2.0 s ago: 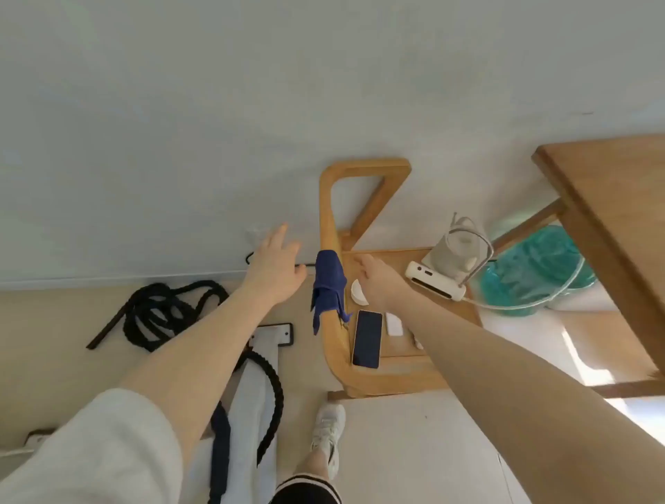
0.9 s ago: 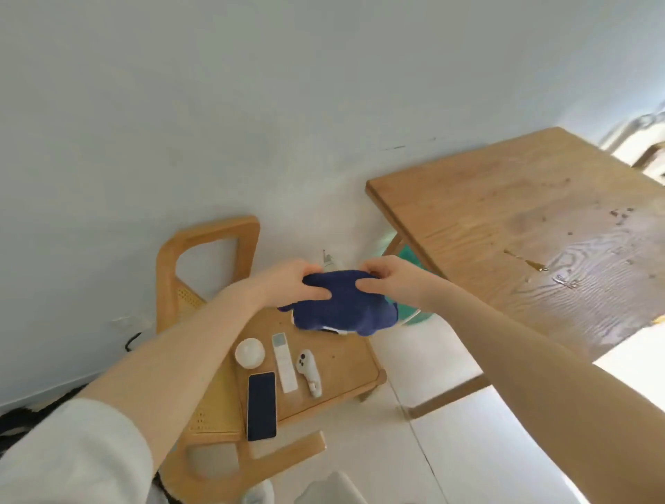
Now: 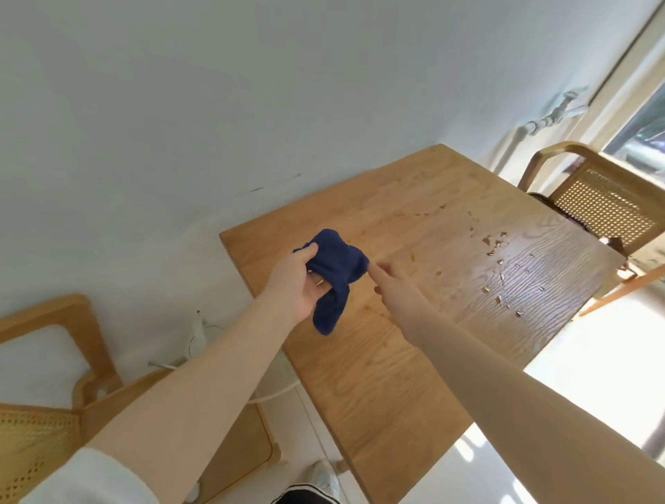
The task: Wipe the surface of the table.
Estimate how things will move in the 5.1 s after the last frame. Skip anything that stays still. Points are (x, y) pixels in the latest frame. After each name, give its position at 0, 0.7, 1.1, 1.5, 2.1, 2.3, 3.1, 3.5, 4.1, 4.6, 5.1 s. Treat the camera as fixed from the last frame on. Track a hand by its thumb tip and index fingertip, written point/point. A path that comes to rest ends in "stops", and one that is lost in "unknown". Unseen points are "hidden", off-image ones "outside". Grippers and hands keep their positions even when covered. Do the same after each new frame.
blue rag: (335, 270) (276, 259) (243, 247) (249, 257) (258, 255) (241, 233) (255, 243) (262, 223) (281, 219) (301, 237) (310, 249)
left hand: (319, 246)/(323, 245) (286, 291)/(255, 270) (297, 309)/(230, 273) (298, 308)/(240, 273) (302, 303)/(242, 268) (302, 302)/(240, 270) (302, 305)/(242, 272) (302, 304)/(257, 263) (334, 284)/(273, 256) stops
right hand: (369, 262)/(367, 262) (287, 275)/(265, 255) (236, 262)/(222, 254) (247, 276)/(233, 269) (261, 269)/(247, 265) (242, 239)/(231, 231) (258, 254)/(243, 249) (266, 228)/(253, 224) (285, 224)/(271, 220) (311, 242)/(292, 245) (319, 259)/(301, 259)

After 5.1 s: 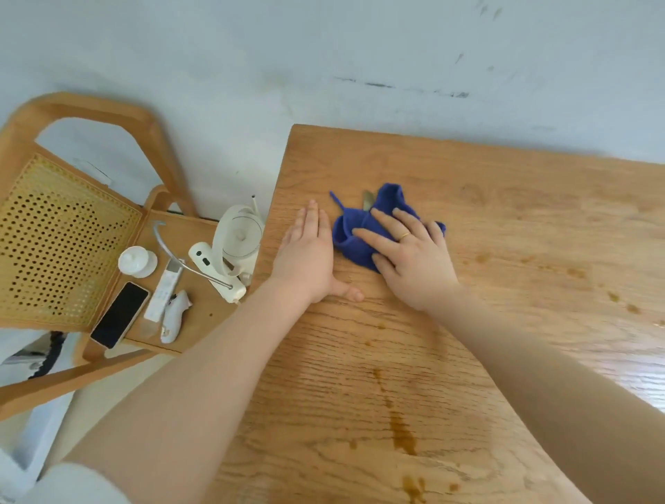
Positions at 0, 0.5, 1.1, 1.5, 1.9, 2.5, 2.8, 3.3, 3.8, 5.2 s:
blue rag: (377, 227) (420, 162) (434, 155) (444, 211) (456, 168) (472, 157) (464, 215) (483, 198) (504, 175) (557, 197)
left hand: (366, 295)/(323, 201) (365, 301)/(321, 203) (440, 269)/(383, 209) (456, 286)/(393, 207) (455, 290)/(391, 209) (456, 287)/(391, 207) (457, 285)/(391, 206) (452, 289)/(391, 207) (452, 283)/(418, 215) (545, 305)/(480, 233)
right hand: (374, 252)/(357, 231) (412, 178)/(406, 155) (430, 167)/(421, 141) (442, 230)/(422, 203) (448, 189)/(438, 161) (463, 168)/(459, 143) (461, 240)/(446, 218) (478, 223)/(463, 199) (498, 190)/(482, 169) (558, 219)/(535, 196)

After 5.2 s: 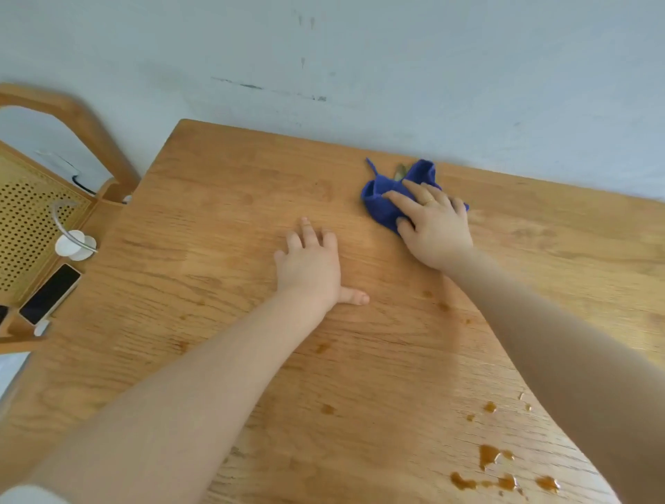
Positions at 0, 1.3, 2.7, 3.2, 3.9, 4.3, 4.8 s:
blue rag: (401, 196) (443, 200) (462, 234) (472, 231) (479, 234) (493, 204) (518, 196)
left hand: (369, 296)/(324, 224) (369, 294)/(322, 220) (426, 325)/(405, 227) (426, 324)/(407, 227) (430, 323)/(409, 226) (445, 320)/(408, 222) (502, 339)/(459, 229)
right hand: (398, 216)/(386, 195) (437, 213)/(428, 192) (470, 256)/(438, 234) (475, 251)/(451, 233) (478, 250)/(457, 232) (487, 219)/(474, 193) (515, 206)/(500, 184)

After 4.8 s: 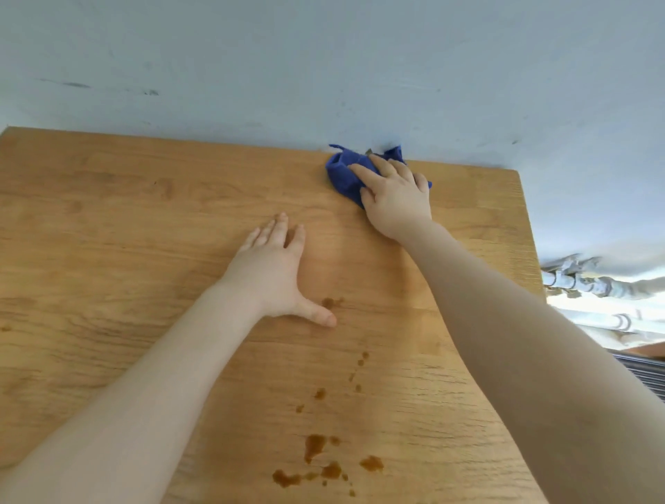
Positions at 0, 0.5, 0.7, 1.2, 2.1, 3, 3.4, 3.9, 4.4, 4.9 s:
blue rag: (366, 176) (412, 177) (413, 214) (456, 181) (482, 284) (450, 358) (434, 270) (422, 290) (390, 314) (394, 305)
left hand: (337, 321)/(301, 215) (333, 329)/(302, 216) (334, 331)/(302, 217) (419, 329)/(409, 233) (438, 350)/(405, 239) (381, 440)/(313, 320) (383, 441)/(313, 319) (354, 449)/(321, 340) (350, 391)/(318, 344) (301, 373)/(283, 309)
right hand: (363, 186)/(351, 166) (407, 183)/(399, 163) (408, 229)/(398, 209) (454, 194)/(445, 173) (490, 310)/(464, 285) (455, 403)/(425, 362) (424, 293)/(412, 266) (412, 312)/(399, 281) (380, 340)/(369, 306) (388, 325)/(382, 288)

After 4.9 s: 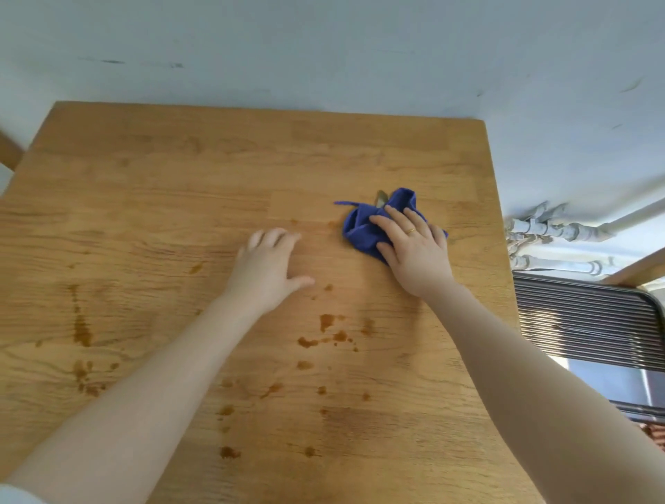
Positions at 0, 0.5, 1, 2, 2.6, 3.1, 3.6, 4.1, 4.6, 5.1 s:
blue rag: (383, 224) (373, 210) (336, 217) (303, 250) (295, 234) (419, 215) (256, 231) (261, 195) (242, 182) (212, 198)
left hand: (314, 273)/(297, 230) (306, 297)/(257, 222) (307, 295)/(257, 219) (306, 295)/(256, 220) (272, 287)/(242, 213) (296, 297)/(274, 218) (218, 291)/(184, 213) (200, 298)/(172, 216) (201, 299)/(171, 215) (201, 293)/(134, 215)
right hand: (379, 239)/(374, 213) (366, 227)/(362, 205) (333, 232)/(324, 213) (298, 274)/(283, 254) (289, 254)/(283, 237) (398, 222)/(405, 200) (248, 253)/(238, 231) (252, 211)/(251, 194) (233, 194)/(227, 176) (208, 213)/(196, 195)

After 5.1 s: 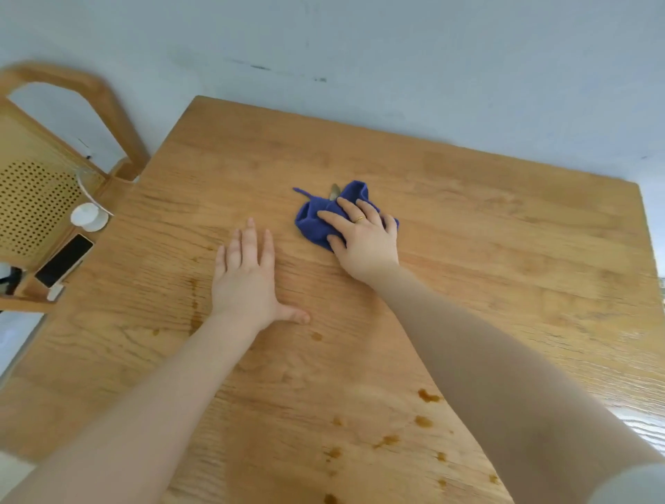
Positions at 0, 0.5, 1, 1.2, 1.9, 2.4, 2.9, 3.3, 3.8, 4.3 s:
blue rag: (336, 216) (321, 237) (280, 258) (308, 213) (279, 209) (261, 191) (261, 200) (229, 208) (180, 226) (139, 216)
left hand: (315, 313)/(266, 221) (305, 310)/(252, 223) (223, 289)/(207, 210) (207, 294)/(202, 216) (208, 295)/(206, 215) (207, 297)/(204, 217) (207, 295)/(182, 213) (190, 283)/(181, 210) (124, 284)/(129, 202) (89, 281)/(91, 205)
right hand: (331, 231)/(320, 210) (315, 253)/(304, 231) (275, 276)/(268, 256) (298, 226)/(294, 203) (263, 225)/(264, 200) (256, 208)/(248, 187) (258, 218)/(244, 191) (225, 223)/(214, 199) (173, 244)/(169, 219) (129, 236)/(127, 210)

